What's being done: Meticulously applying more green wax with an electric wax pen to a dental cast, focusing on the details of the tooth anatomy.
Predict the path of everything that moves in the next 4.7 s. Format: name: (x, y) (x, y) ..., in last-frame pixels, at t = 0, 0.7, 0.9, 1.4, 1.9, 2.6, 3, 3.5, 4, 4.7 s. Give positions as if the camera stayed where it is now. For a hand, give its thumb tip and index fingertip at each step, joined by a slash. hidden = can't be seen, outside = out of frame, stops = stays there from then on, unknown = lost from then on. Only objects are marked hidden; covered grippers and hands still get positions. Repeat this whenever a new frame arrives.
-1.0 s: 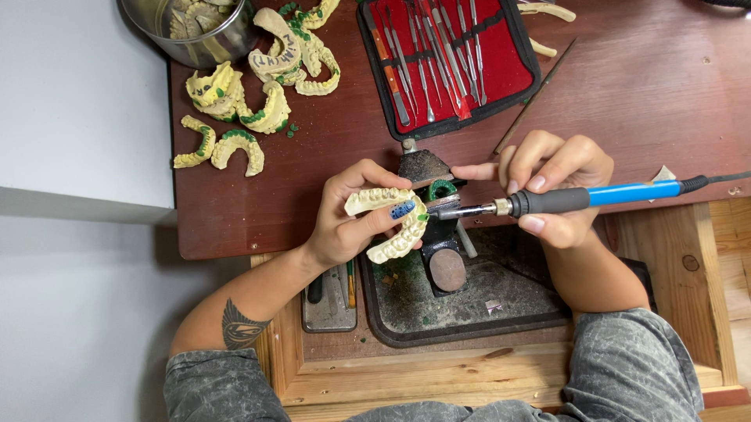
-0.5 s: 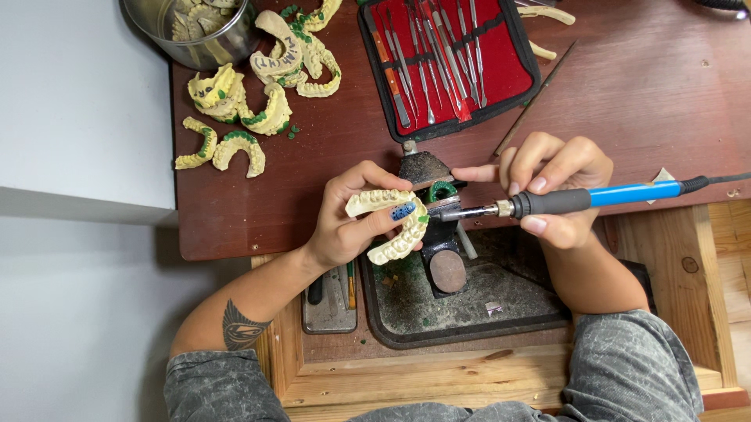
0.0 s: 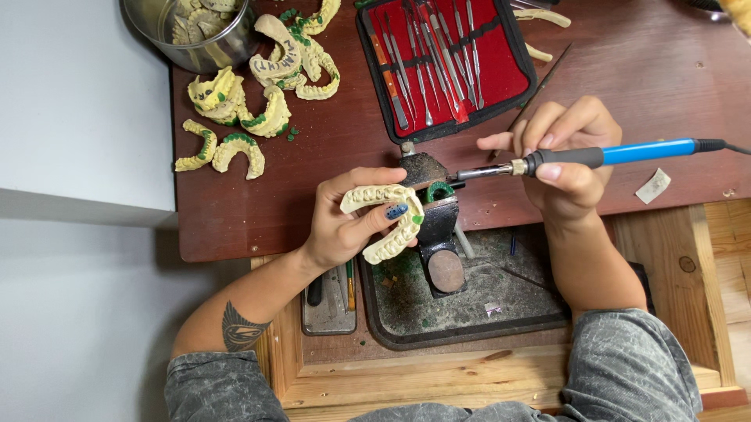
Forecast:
blue electric wax pen with gray grip: (581, 158) (572, 157) (572, 158) (572, 157) (576, 156) (557, 199) stops
left hand: (396, 214)/(402, 179) (397, 212)/(395, 191) (403, 221)/(393, 191) (396, 223)/(380, 195) (399, 231)/(372, 209) (400, 222)/(383, 203) stops
right hand: (544, 167)/(553, 145) (533, 167)/(544, 145) (532, 168)/(545, 145) (534, 165)/(543, 144) (544, 164)/(551, 142) (522, 218)/(533, 189) stops

